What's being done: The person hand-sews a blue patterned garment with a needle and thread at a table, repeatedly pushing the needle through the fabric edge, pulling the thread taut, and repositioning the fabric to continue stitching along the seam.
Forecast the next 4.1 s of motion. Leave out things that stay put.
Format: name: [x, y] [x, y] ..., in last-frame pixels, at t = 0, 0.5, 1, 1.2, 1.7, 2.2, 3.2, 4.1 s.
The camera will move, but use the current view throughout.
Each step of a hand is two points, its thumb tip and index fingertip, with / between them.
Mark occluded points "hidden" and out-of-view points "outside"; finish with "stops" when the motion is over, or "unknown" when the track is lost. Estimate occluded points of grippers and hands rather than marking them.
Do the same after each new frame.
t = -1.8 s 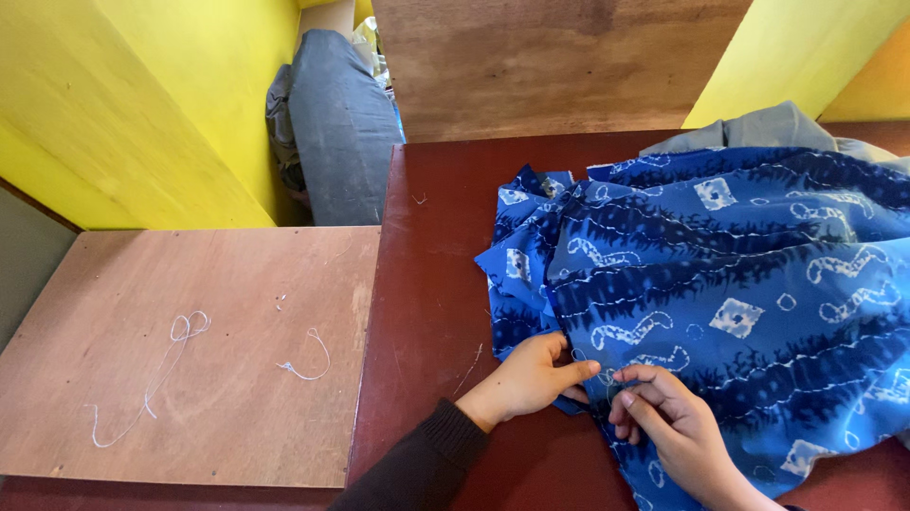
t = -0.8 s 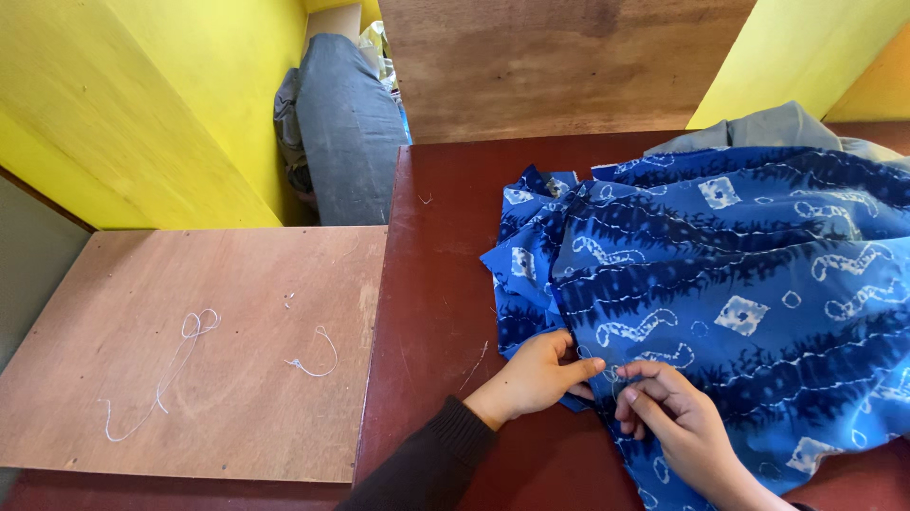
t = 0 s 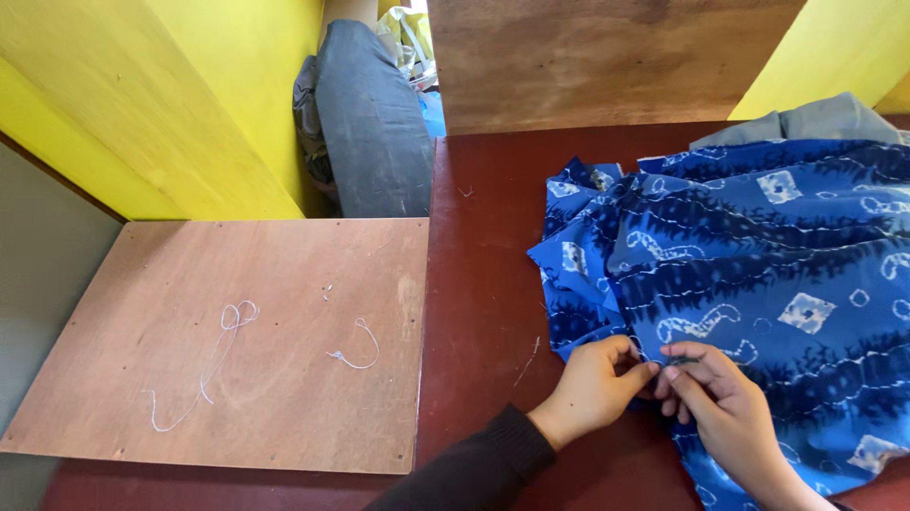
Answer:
sewing needle with thread: [664, 363] [723, 363] [703, 354] [703, 353] [705, 351] [684, 383] [654, 410] [650, 409]
left hand: [654, 365]/[648, 369] [652, 373]/[651, 380] [657, 372]/[655, 372] [659, 373]/[654, 373] [664, 392]/[649, 385] [653, 363]/[650, 374] [644, 402]/[635, 390] [639, 381]/[637, 390]
right hand: [676, 374]/[665, 356] [735, 373]/[731, 350] [714, 363]/[713, 343] [712, 362]/[711, 342] [718, 360]/[725, 332] [701, 392]/[685, 381] [668, 427]/[652, 410] [666, 431]/[654, 416]

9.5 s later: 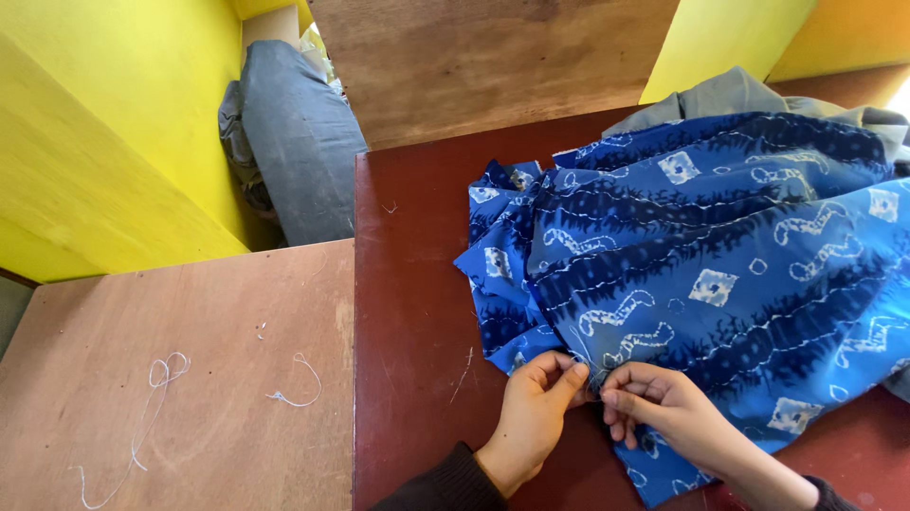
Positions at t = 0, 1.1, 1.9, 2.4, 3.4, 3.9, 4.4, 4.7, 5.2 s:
sewing needle with thread: [597, 390] [587, 353] [592, 350] [592, 343] [583, 375] [611, 330] [659, 244] [593, 257] [695, 194]
left hand: [580, 368]/[586, 375] [608, 385]/[591, 381] [600, 384]/[590, 381] [598, 378]/[590, 379] [589, 385]/[582, 389] [596, 406]/[585, 407] [603, 394]/[599, 383] [611, 392]/[590, 401] [613, 401]/[590, 410]
right hand: [613, 391]/[607, 403] [589, 354]/[594, 351] [598, 351]/[597, 352] [603, 343]/[598, 342] [595, 377]/[590, 370] [627, 322]/[630, 324] [673, 232]/[660, 231] [613, 255]/[599, 249] [695, 199]/[689, 200]

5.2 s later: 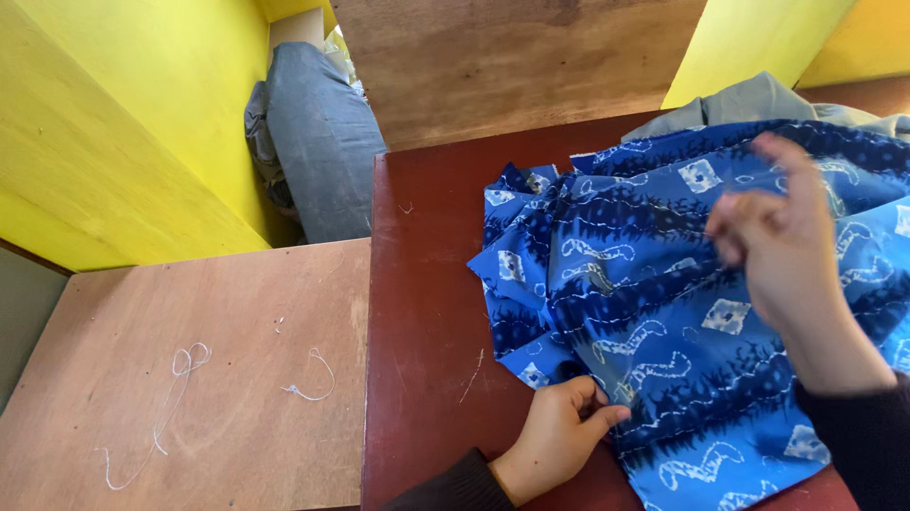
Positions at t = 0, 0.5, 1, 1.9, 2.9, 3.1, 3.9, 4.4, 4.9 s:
sewing needle with thread: [719, 203] [616, 379] [622, 325] [686, 315] [858, 247] [857, 248] [621, 390] [621, 398] [603, 400]
left hand: [627, 412]/[603, 420] [624, 413]/[607, 418] [622, 404]/[613, 396] [579, 351]/[541, 347] [585, 385]/[578, 384] [587, 388]/[585, 374] [589, 355]/[586, 360] [593, 372]/[574, 377] [590, 374]/[583, 379]
right hand: [719, 209]/[712, 209] [626, 393]/[615, 379] [620, 356]/[609, 327] [696, 330]/[691, 279] [880, 248]/[883, 227] [866, 254]/[884, 248] [636, 398]/[619, 379] [636, 409]/[618, 394] [622, 423]/[615, 420]

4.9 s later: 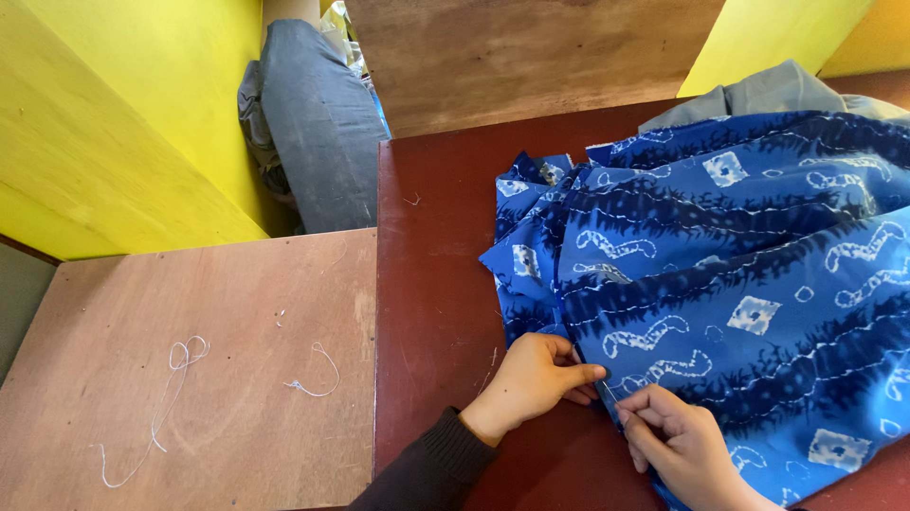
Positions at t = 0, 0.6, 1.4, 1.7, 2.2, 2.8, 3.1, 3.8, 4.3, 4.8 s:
sewing needle with thread: [610, 395] [609, 397] [609, 394] [611, 402] [612, 405] [616, 399] [611, 390] [611, 368] [628, 353] [616, 361]
left hand: [599, 369]/[591, 374] [600, 370]/[590, 378] [605, 370]/[595, 374] [603, 368]/[593, 375] [602, 369]/[600, 378] [602, 368]/[602, 373] [609, 373]/[601, 381] [609, 365]/[595, 353] [624, 391]/[609, 394] [621, 386]/[604, 390]
right hand: [629, 418]/[623, 414] [628, 423]/[623, 423] [624, 415]/[617, 413] [623, 418]/[621, 415] [625, 416]/[620, 413] [628, 407]/[627, 408] [620, 398]/[617, 402] [620, 376]/[620, 362] [634, 356]/[630, 353] [626, 361]/[621, 358]

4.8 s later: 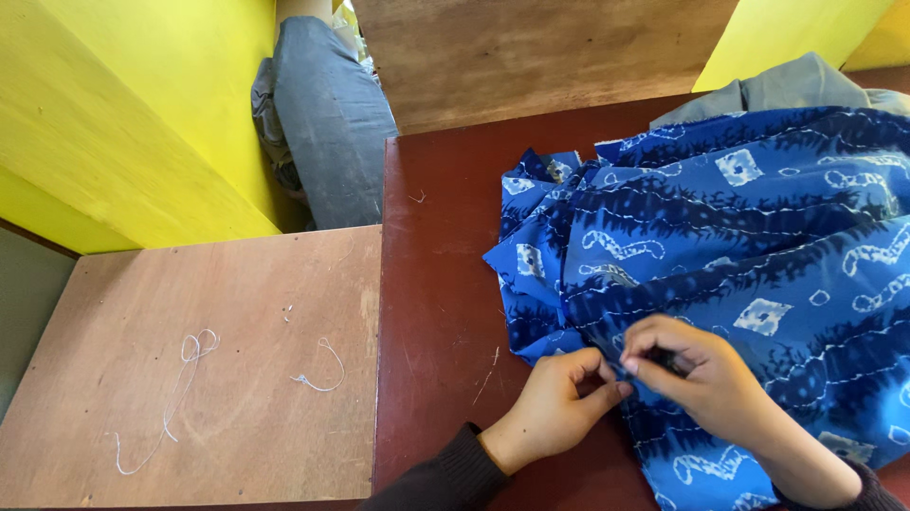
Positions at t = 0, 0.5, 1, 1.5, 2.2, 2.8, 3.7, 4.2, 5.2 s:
sewing needle with thread: [624, 363] [689, 261] outside [631, 353] [629, 324] [673, 366] [628, 396] stops
left hand: [629, 389]/[611, 392] [630, 408]/[619, 390] [635, 416]/[631, 386] [628, 406]/[630, 382] [636, 395]/[621, 394] [611, 365]/[607, 376] [613, 375]/[609, 380] [614, 378]/[610, 382] [613, 370]/[613, 378]
right hand: [635, 363]/[629, 360] [695, 263]/[678, 268] [895, 179]/outside [624, 397]/[619, 362] [632, 361]/[624, 348] [683, 368]/[684, 353] [642, 420]/[638, 409] [641, 421]/[636, 412] [643, 413]/[639, 404]

